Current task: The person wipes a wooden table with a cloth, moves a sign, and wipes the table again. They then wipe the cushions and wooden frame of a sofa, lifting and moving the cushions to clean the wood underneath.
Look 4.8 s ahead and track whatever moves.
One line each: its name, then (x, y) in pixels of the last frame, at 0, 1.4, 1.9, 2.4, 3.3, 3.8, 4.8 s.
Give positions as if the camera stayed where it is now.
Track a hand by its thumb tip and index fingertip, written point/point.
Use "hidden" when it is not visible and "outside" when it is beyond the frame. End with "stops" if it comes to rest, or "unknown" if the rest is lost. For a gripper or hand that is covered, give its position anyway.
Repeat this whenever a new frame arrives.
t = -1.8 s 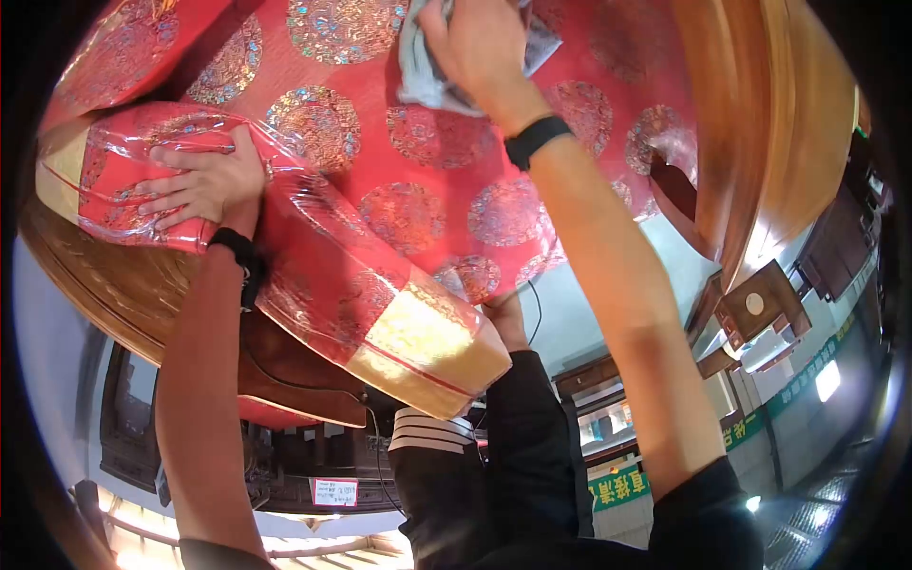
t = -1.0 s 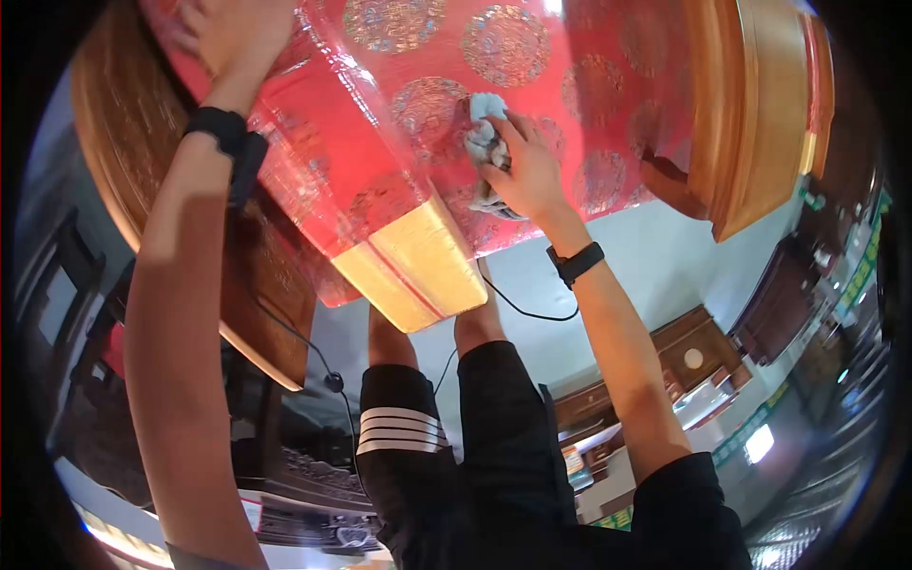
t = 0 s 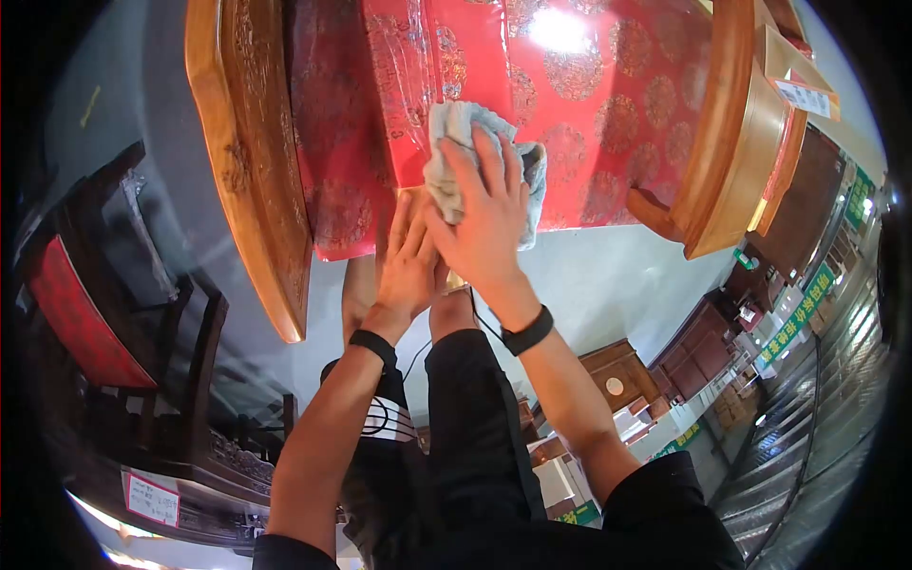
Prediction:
light blue cleaning cloth: (482, 168) (608, 129) (598, 118) (595, 115) (589, 214) (567, 168) (567, 231)
long red cushion with gold ends: (439, 78) (484, 62) (551, 54) (604, 55) (540, 50) (525, 65) (577, 106)
left hand: (441, 248)/(437, 205) (461, 90)/(454, 94) (560, 105)/(566, 92) (608, 117)/(611, 97) (584, 88)/(575, 79) (573, 77)/(565, 69) (590, 138)/(597, 118)
right hand: (436, 206)/(457, 148) (585, 120)/(618, 92) (571, 109)/(601, 81) (569, 111)/(593, 85) (552, 214)/(593, 195) (536, 148)/(585, 137) (547, 207)/(577, 204)

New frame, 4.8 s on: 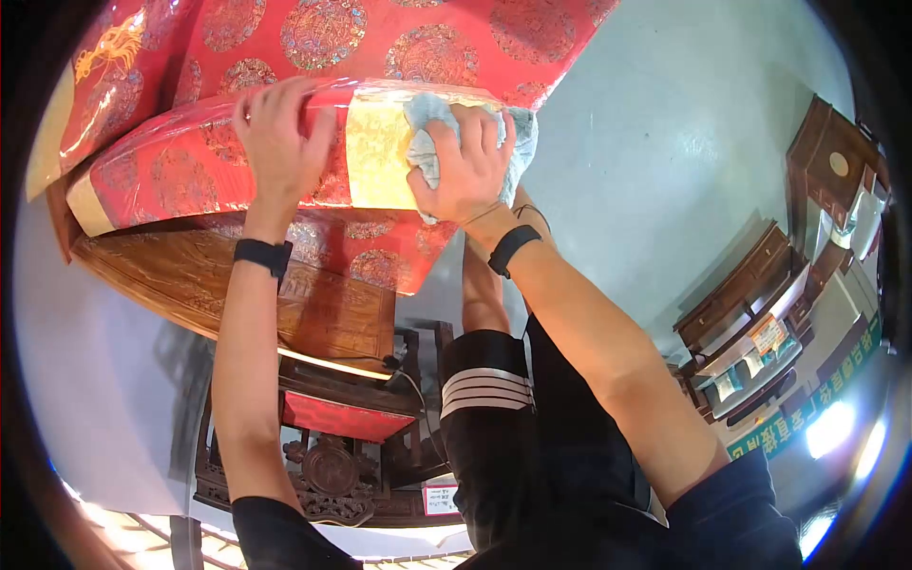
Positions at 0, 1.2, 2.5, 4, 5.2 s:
light blue cleaning cloth: (467, 150) outside (494, 27) (489, 33) (385, 48)
long red cushion with gold ends: (271, 154) (250, 152) (284, 147) (251, 215) (263, 174)
left hand: (330, 107)/(317, 82) (336, 140)/(321, 104) (340, 198)/(315, 162) (300, 203)/(282, 169) (327, 109)/(323, 114)
right hand: (413, 167)/(430, 126) outside (473, 55)/(473, 8) (476, 49)/(477, 7) (357, 84)/(342, 47)

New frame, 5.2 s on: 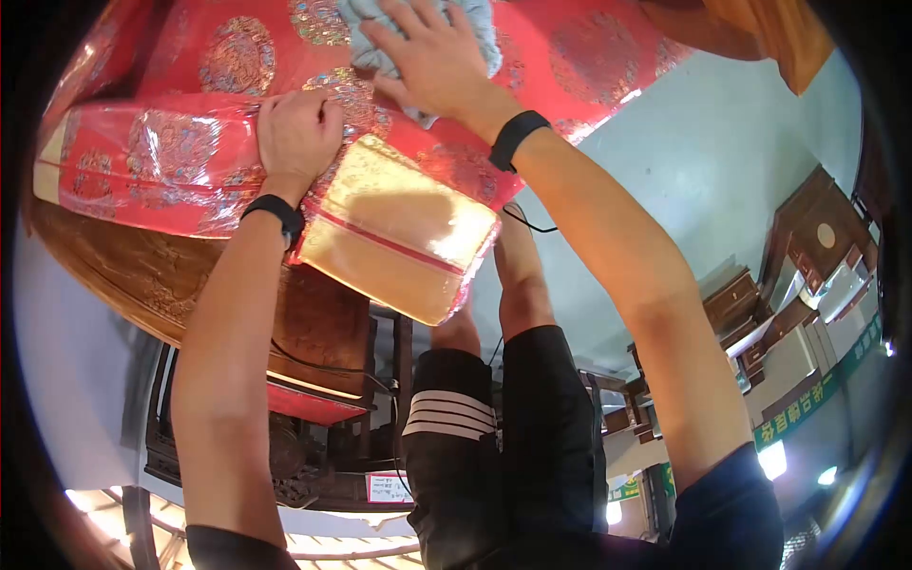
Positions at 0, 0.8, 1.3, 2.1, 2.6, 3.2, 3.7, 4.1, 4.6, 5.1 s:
light blue cleaning cloth: (420, 40) (551, 67) (459, 43) outside (395, 35) (493, 106) (485, 96) (545, 27) (532, 22) (478, 89)
long red cushion with gold ends: (242, 171) (253, 193) (270, 185) (257, 188) (263, 194) (271, 202) (252, 203) (249, 210) (240, 228) (231, 219)
left hand: (331, 100)/(325, 103) (184, 190)/(145, 160) (173, 192)/(139, 174) (180, 187)/(147, 173) unknown
right hand: (374, 77)/(368, 27) (541, 100)/(541, 41) (447, 74)/(430, 12) outside unknown

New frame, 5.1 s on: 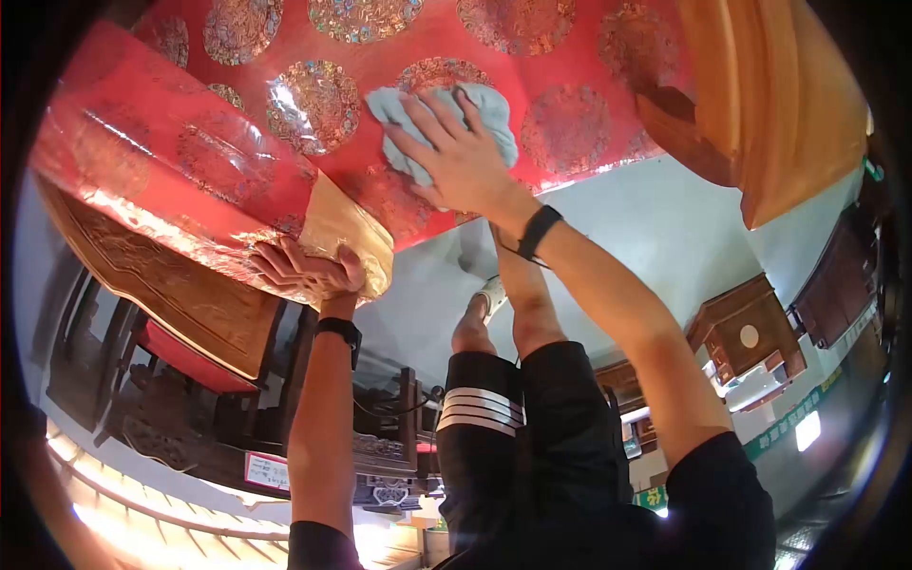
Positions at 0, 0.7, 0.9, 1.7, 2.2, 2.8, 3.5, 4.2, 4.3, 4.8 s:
light blue cleaning cloth: (449, 131) (440, 118) (464, 134) (552, 143) (166, 308) (434, 270) (130, 126) (188, 174) (160, 142) (249, 241)
long red cushion with gold ends: (185, 171) (194, 157) (185, 151) (270, 124) (186, 170) (150, 77) stops
left hand: (346, 242)/(278, 233) (342, 238)/(278, 232) (340, 242)/(272, 231) (380, 220)/(311, 187) (429, 391)/(420, 379) (157, 295)/(139, 282) (155, 289)/(140, 280) (162, 289)/(145, 279) (162, 288)/(144, 280) (154, 288)/(141, 282)
right hand: (413, 169)/(396, 114) (391, 144)/(406, 82) (452, 191)/(417, 143) (550, 122)/(576, 77) (198, 317)/(174, 316) (380, 231)/(362, 152) (129, 143)/(117, 117) (197, 187)/(178, 160) (159, 150)/(153, 124) (247, 259)/(228, 240)

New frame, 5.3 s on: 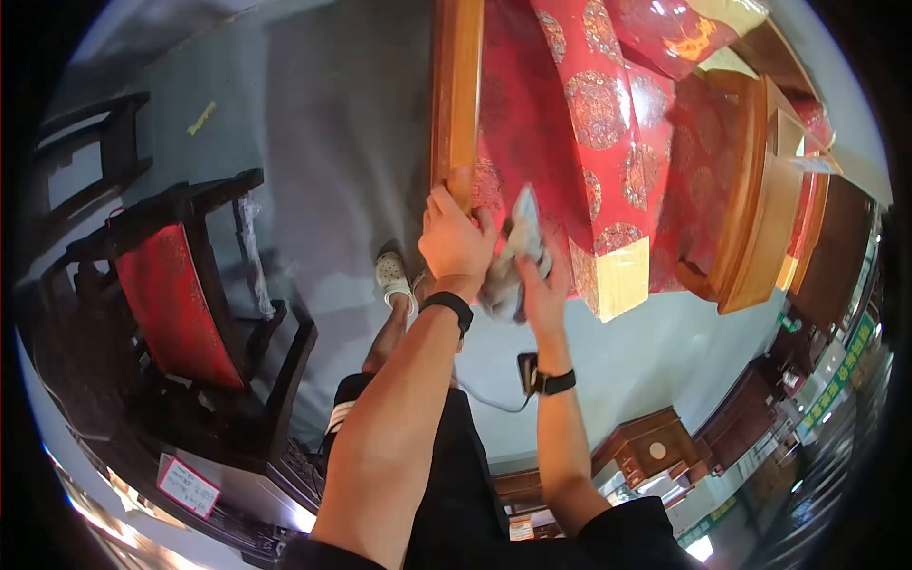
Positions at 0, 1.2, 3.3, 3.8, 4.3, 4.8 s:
light blue cleaning cloth: (516, 259) (425, 53) (446, 266) (451, 321) (448, 64) (448, 53)
left hand: (476, 206)/(441, 185) (380, 68)/(389, 56) (445, 245)/(439, 228) (437, 288)/(448, 285) (434, 38)/(451, 28) (446, 29)/(452, 24)
right hand: (512, 261)/(521, 231) (408, 68)/(423, 41) outside outside outside outside

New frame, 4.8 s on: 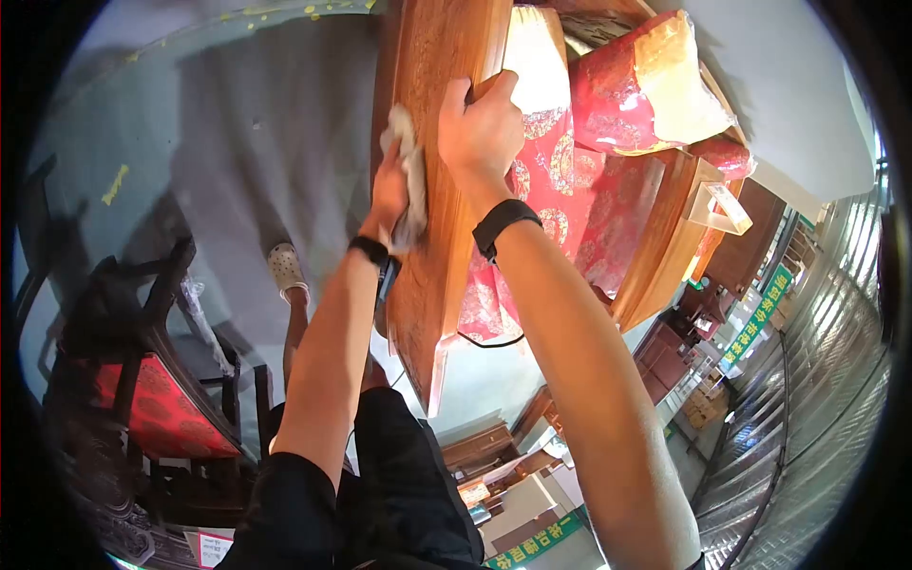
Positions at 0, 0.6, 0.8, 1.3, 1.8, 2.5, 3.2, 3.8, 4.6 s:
light blue cleaning cloth: (406, 177) (415, 123) (417, 137) hidden hidden (368, 357) (450, 98) (448, 23) (441, 19)
left hand: (406, 150)/(407, 130) (410, 50)/(438, 45) (422, 51)/(447, 40) unknown

